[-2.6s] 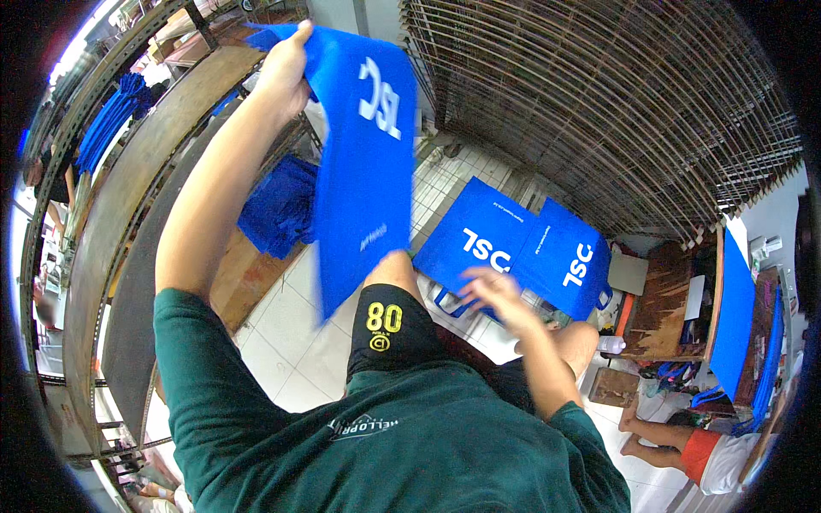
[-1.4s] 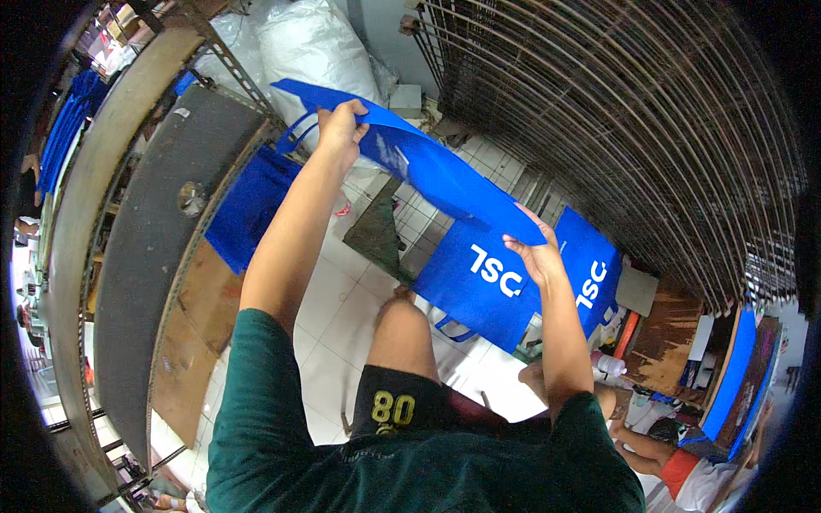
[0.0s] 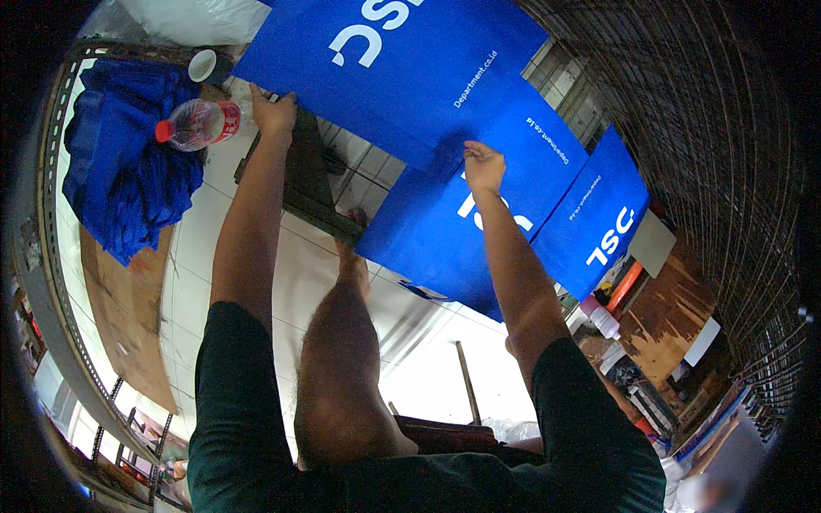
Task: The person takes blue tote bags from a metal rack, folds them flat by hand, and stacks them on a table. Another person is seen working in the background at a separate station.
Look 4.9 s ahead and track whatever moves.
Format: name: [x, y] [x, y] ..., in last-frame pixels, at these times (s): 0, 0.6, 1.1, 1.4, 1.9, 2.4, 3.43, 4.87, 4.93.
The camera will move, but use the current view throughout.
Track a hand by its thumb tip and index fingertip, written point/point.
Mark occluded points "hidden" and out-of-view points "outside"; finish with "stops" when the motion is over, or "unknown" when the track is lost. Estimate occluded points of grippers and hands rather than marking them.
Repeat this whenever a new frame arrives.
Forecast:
blue DSL tote bag: [398, 64] [402, 67] [425, 44] stops
blue DSL tote bag: hidden hidden hidden hidden hidden [707, 383] outside [485, 190] [486, 195]
wire drying rack shelf: hidden hidden hidden [703, 92] [574, 204] [479, 169] [493, 181] stops
left hand: [294, 94]/[255, 85] [303, 94]/[271, 81] [474, 45]/[449, 3] unknown
right hand: [469, 151]/[467, 144] [466, 153]/[470, 148] [514, 260]/[519, 247] [584, 385]/[593, 375] [643, 470]/[645, 462] [658, 467]/[659, 450] outside [515, 290]/[522, 274] [511, 292]/[519, 278]

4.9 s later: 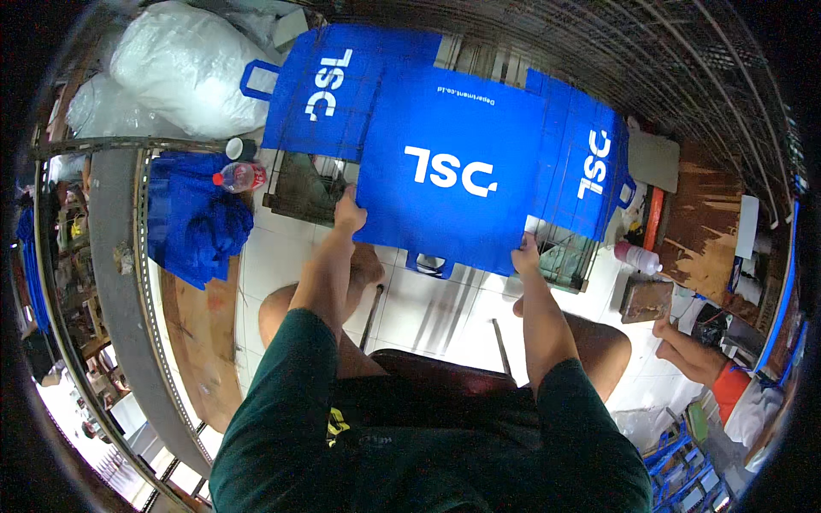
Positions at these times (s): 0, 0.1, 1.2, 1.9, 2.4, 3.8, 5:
blue DSL tote bag: [449, 169] [454, 174] [458, 174] [459, 173] [466, 177] stops
left hand: [361, 204]/[351, 182] [366, 205]/[357, 185] [362, 206]/[361, 193] [357, 201]/[346, 182] [434, 209]/[423, 195] [424, 323]/[419, 304] [647, 338]/[648, 365]
right hand: [516, 249]/[519, 233] [516, 254]/[520, 240] [515, 260]/[518, 255] [518, 258]/[526, 250] [579, 284]/[585, 271] [751, 426]/[754, 392] outside/[696, 505]

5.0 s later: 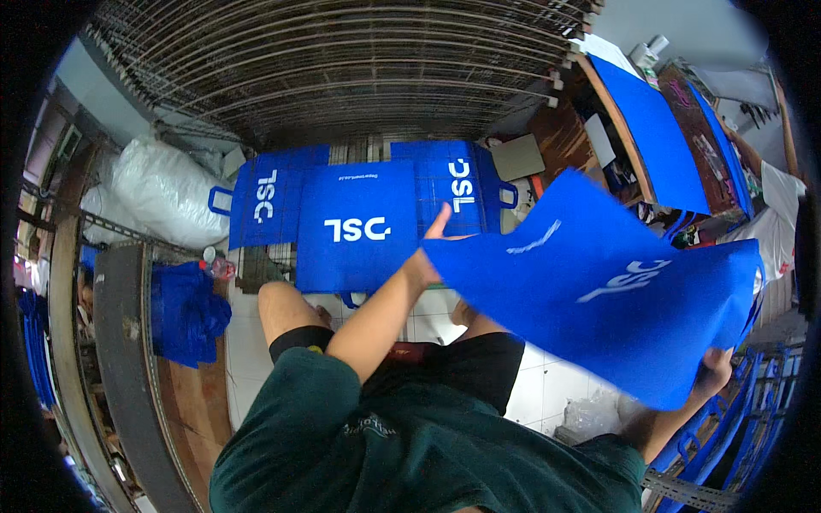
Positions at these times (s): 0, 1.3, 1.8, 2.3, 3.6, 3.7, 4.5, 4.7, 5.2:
blue DSL tote bag: [609, 289] [439, 184] [444, 185] stops
left hand: [447, 216]/[491, 243] [388, 217]/[386, 211] [388, 225]/[389, 217] [387, 226]/[387, 217] [371, 225]/[367, 217] [369, 226]/[365, 218] [383, 336]/[384, 312] [380, 308]/[372, 289] [382, 324]/[376, 307]
right hand: [709, 345]/[711, 322] [507, 213]/[516, 201] [514, 211]/[515, 206] [516, 221]/[518, 211] [515, 224]/[518, 214] [515, 226]/[518, 216] [490, 335]/[497, 289] [493, 352]/[488, 304] [487, 329]/[487, 295]

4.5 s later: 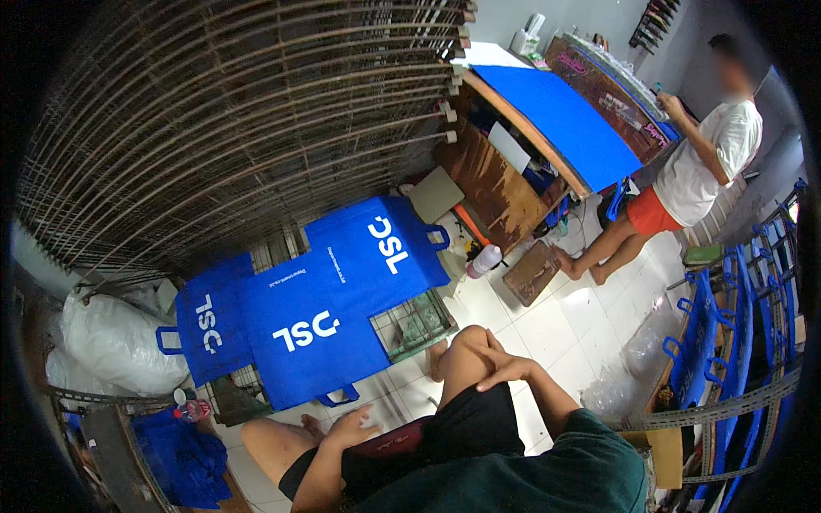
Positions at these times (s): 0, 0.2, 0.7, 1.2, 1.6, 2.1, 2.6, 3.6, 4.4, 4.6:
blue DSL tote bag: hidden hidden hidden hidden [638, 159] [619, 259] [458, 324] [216, 368] [167, 428] [155, 473]
left hand: [377, 430]/[368, 406] [362, 405]/[346, 388] [371, 416]/[358, 401] [359, 416]/[348, 403] [354, 420]/[341, 404] [346, 394]/[330, 377] [301, 316]/[241, 226] [91, 405]/[109, 358] unknown
right hand: [479, 392]/[467, 345] [489, 404]/[465, 361] [474, 387]/[460, 352] [654, 202]/[633, 192] [675, 192]/[640, 177] [596, 212]/[575, 190] [553, 134]/[522, 95] [347, 78]/[347, 40] [295, 444]/[284, 488] [270, 408]/[259, 423]

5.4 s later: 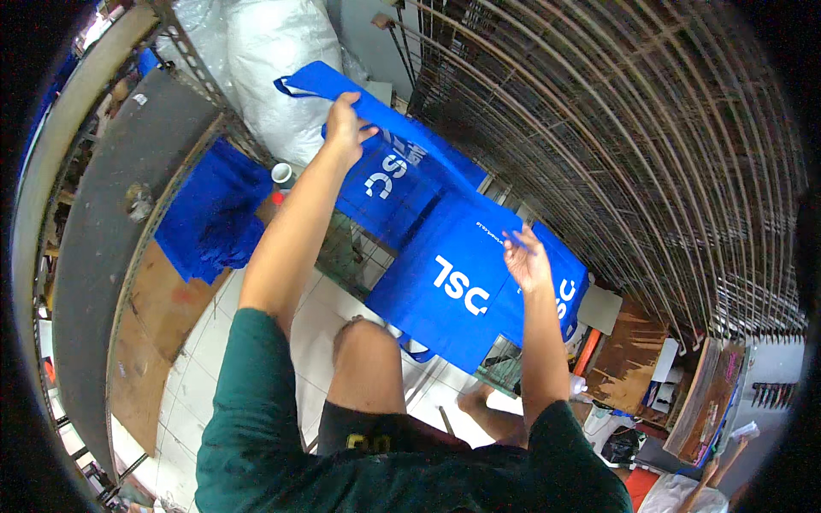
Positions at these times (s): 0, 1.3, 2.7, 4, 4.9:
blue DSL tote bag: [410, 139] [395, 189] [398, 176] [398, 176] hidden
wire drying rack shelf: hidden hidden [579, 243] [426, 274] hidden
left hand: [356, 95]/[361, 100] [331, 200]/[311, 190] [554, 200]/[552, 195] [262, 402]/[251, 390] outside
right hand: [516, 232]/[516, 221] [425, 271]/[430, 268] [543, 446]/[546, 444] [501, 383]/[501, 360] [95, 354]/[96, 343]

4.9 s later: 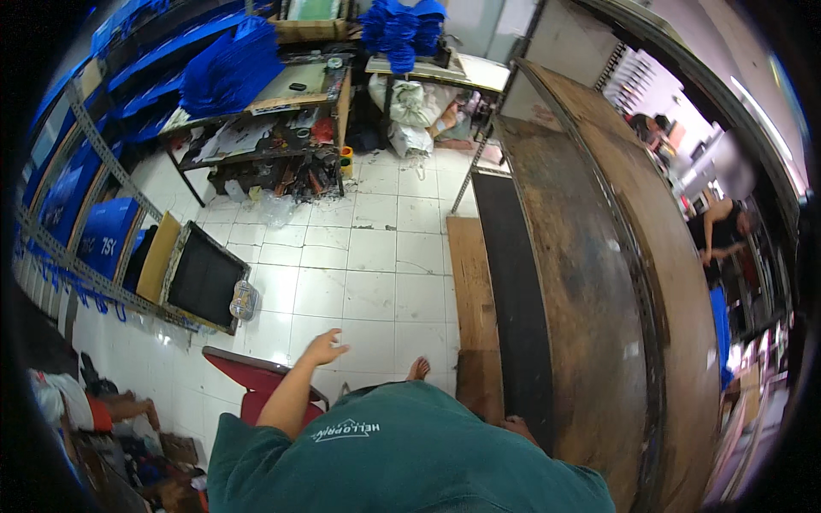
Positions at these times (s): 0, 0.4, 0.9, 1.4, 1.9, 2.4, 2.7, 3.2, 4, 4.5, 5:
left hand: [348, 349]/[339, 332] [308, 348]/[296, 349] [331, 210]/[320, 210] [414, 43]/[409, 35] [414, 25]/[410, 13] [412, 40]/[408, 28] [413, 39]/[409, 27] [413, 40]/[408, 27] [414, 37]/[409, 26] outside/[380, 5] [379, 7]/[371, 0]
right hand: [500, 422]/[504, 419] [466, 265]/[466, 259] [477, 208]/[482, 208] [463, 164]/[467, 166] [427, 15]/[428, 8] [411, 21]/[411, 14] [400, 19]/[402, 14] [391, 21]/[394, 12] outside [405, 15]/[394, 9] [443, 11]/[451, 11]

